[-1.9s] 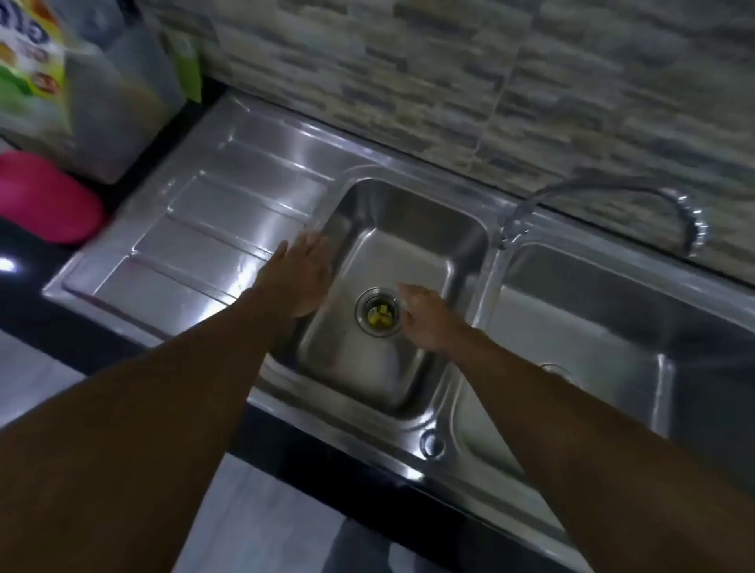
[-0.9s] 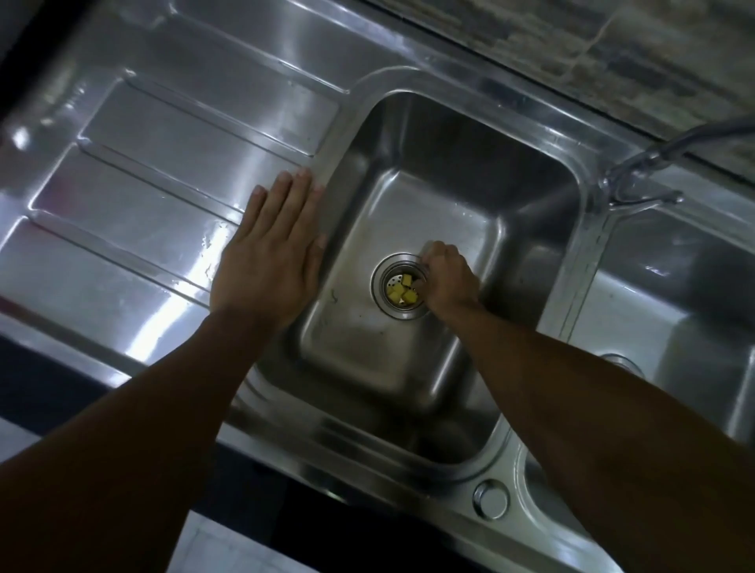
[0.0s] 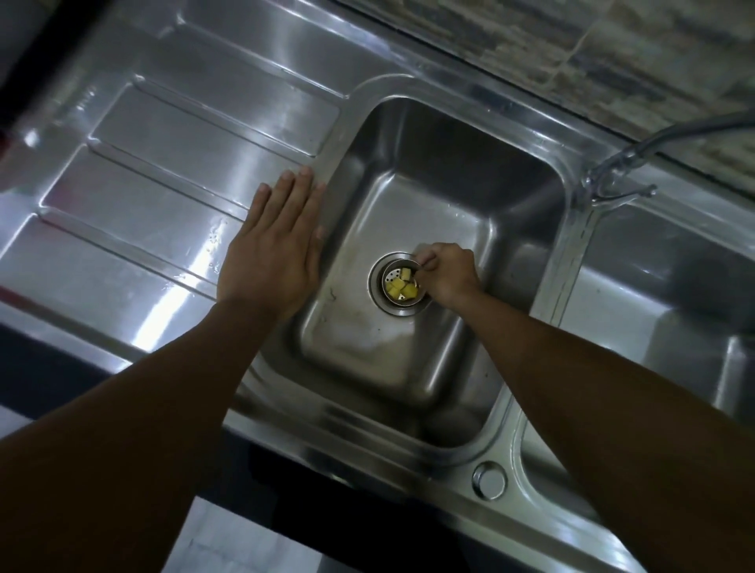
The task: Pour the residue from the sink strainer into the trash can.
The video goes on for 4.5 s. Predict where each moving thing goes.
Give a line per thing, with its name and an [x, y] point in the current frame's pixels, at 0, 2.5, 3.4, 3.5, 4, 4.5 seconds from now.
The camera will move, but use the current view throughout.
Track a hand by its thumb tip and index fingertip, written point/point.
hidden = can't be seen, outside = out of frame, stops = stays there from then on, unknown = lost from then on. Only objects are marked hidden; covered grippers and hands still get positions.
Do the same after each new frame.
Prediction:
round metal sink strainer: [402, 284] [554, 404] stops
left hand: [322, 229]/[314, 183] [580, 374]/[590, 318] [587, 356]/[590, 301] [585, 355]/[590, 301] [583, 350]/[581, 297] [585, 350]/[583, 298]
right hand: [422, 278]/[416, 272] [611, 416]/[603, 403] [616, 391]/[624, 363] [620, 385]/[625, 362] [626, 385]/[627, 361] [633, 377]/[627, 359]

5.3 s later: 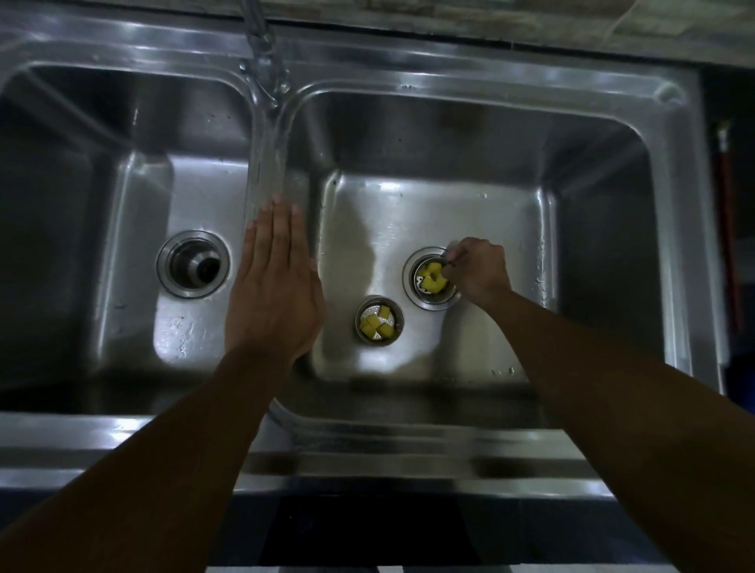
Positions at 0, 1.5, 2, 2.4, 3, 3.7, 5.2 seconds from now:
round metal sink strainer: [379, 321] [379, 321] [379, 321] [379, 321] [379, 321] [379, 321] [394, 331]
round metal sink strainer: [433, 278] [483, 324] stops
thin red paintbrush: [730, 227] [730, 227] [730, 227] [730, 227] [722, 217] [549, 302] [466, 361]
left hand: [309, 259]/[287, 207] [382, 372]/[361, 325] [562, 431]/[524, 358] [570, 447]/[534, 379] [566, 443]/[536, 376] [437, 381]/[423, 341] [398, 373]/[386, 312]
right hand: [446, 275]/[445, 264] [544, 317]/[537, 302] [670, 305]/[687, 245] [713, 261]/[743, 221] [722, 246]/[729, 240] [552, 296]/[534, 279] [429, 339]/[454, 376]

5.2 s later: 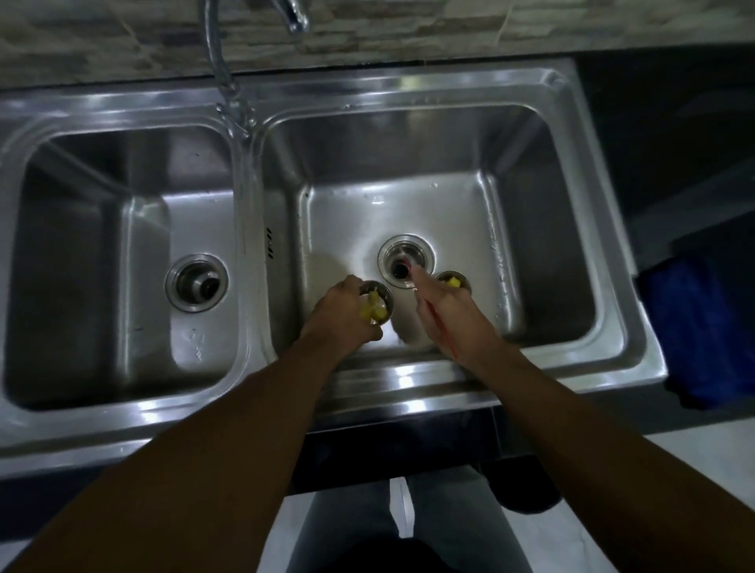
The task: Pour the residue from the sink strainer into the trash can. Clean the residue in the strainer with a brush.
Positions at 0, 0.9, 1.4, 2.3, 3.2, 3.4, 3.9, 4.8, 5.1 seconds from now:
round metal sink strainer: [374, 304] [637, 363] outside [592, 479] [576, 478] [574, 476] [568, 470] stops
thin red paintbrush: [432, 310] outside outside outside [629, 561] [627, 556] [631, 558] [634, 557] [627, 558]
left hand: [382, 335]/[364, 288] [651, 410]/[651, 342] outside [582, 500]/[601, 460] [565, 488]/[585, 459] [566, 487]/[582, 458] [558, 482]/[577, 453] [554, 479]/[573, 448] [553, 478]/[574, 449]
right hand: [397, 295]/[426, 327] [696, 372]/[706, 330] outside [632, 540]/[629, 521] [603, 528]/[601, 513] [602, 527]/[603, 512] [603, 527]/[607, 513] [604, 523]/[605, 512] [597, 523]/[597, 512]

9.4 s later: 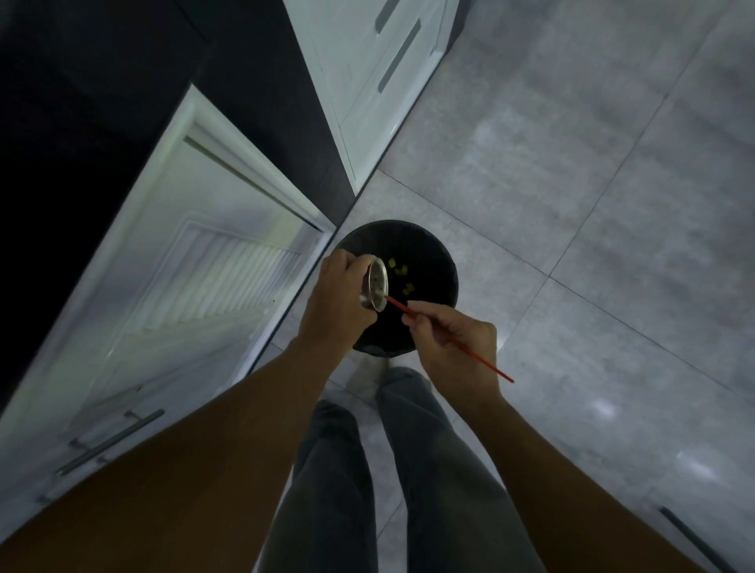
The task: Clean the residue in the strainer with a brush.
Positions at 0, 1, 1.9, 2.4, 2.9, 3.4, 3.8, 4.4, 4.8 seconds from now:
round metal sink strainer: [375, 285] outside outside outside outside outside stops
thin red paintbrush: [445, 334] hidden outside outside outside outside outside outside [42, 343]
left hand: [376, 310]/[365, 257] outside outside outside outside outside outside outside outside

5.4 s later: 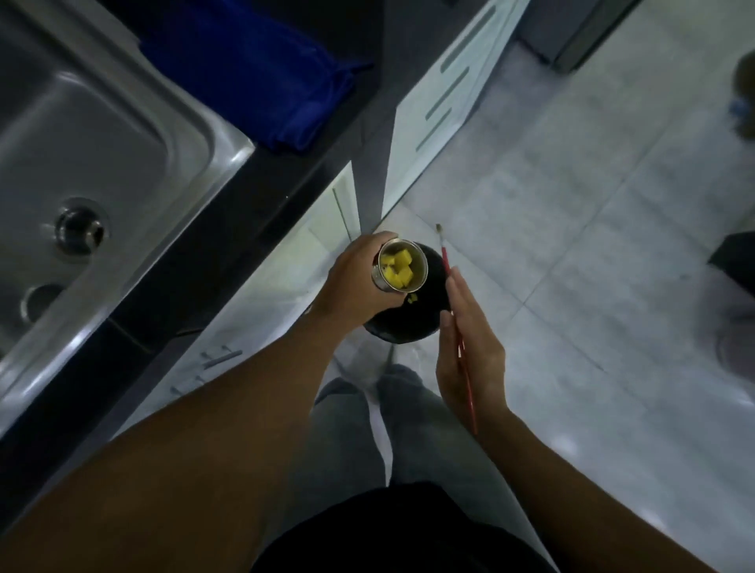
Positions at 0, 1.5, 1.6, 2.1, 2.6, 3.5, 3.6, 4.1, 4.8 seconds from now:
round metal sink strainer: [401, 266] [408, 290] [410, 290] [409, 284] [409, 282] [408, 283] [407, 282] [409, 279] [413, 280]
thin red paintbrush: [458, 331] [450, 337] [448, 342] [449, 332] [459, 328] [446, 321] [448, 319] [451, 320] [448, 330]
left hand: [407, 295]/[393, 237] [400, 313]/[400, 274] [402, 313]/[401, 273] [401, 305]/[402, 266] [401, 302]/[402, 264] [401, 303]/[401, 266] [401, 301]/[400, 264] stops
right hand: [446, 312]/[450, 277] [440, 316]/[439, 304] [435, 317]/[433, 305] [434, 311]/[431, 301] [444, 308]/[440, 298] [431, 302]/[426, 291] [433, 300]/[429, 290] [436, 301]/[432, 292] [435, 313]/[433, 298]

